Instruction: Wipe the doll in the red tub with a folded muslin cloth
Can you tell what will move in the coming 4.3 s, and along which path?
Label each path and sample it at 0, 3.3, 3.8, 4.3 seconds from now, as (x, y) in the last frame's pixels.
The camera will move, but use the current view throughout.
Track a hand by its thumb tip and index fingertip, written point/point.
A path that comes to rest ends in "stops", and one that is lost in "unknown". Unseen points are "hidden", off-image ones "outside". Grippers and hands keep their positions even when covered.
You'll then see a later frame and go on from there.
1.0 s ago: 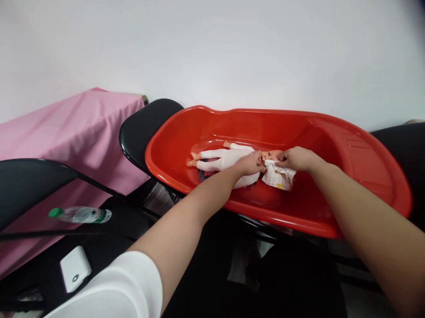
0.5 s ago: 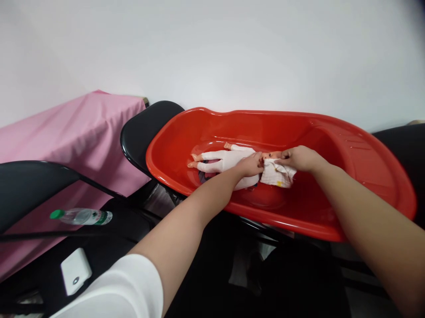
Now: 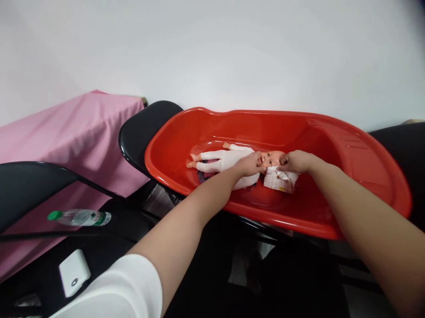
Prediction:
white muslin cloth with yellow print: (280, 179) hidden hidden (336, 163)
left hand: (267, 170)/(262, 161) (269, 165)/(266, 154) stops

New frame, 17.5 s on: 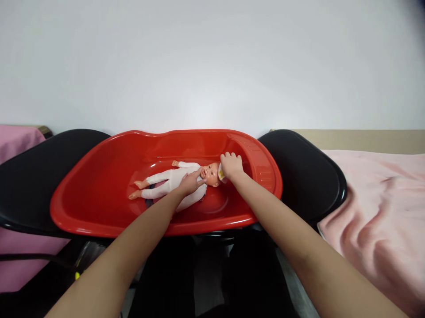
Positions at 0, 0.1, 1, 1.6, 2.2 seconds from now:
white muslin cloth with yellow print: (222, 173) (221, 173) (212, 186) (208, 166) (202, 174)
left hand: (207, 180)/(202, 167) (207, 180)/(203, 167) (206, 181)/(204, 168) (207, 172)/(206, 158) (200, 179)/(204, 169)
right hand: (226, 180)/(223, 161) (225, 177)/(222, 160) (217, 185)/(219, 188) (211, 165)/(209, 168) (215, 190)/(210, 168)

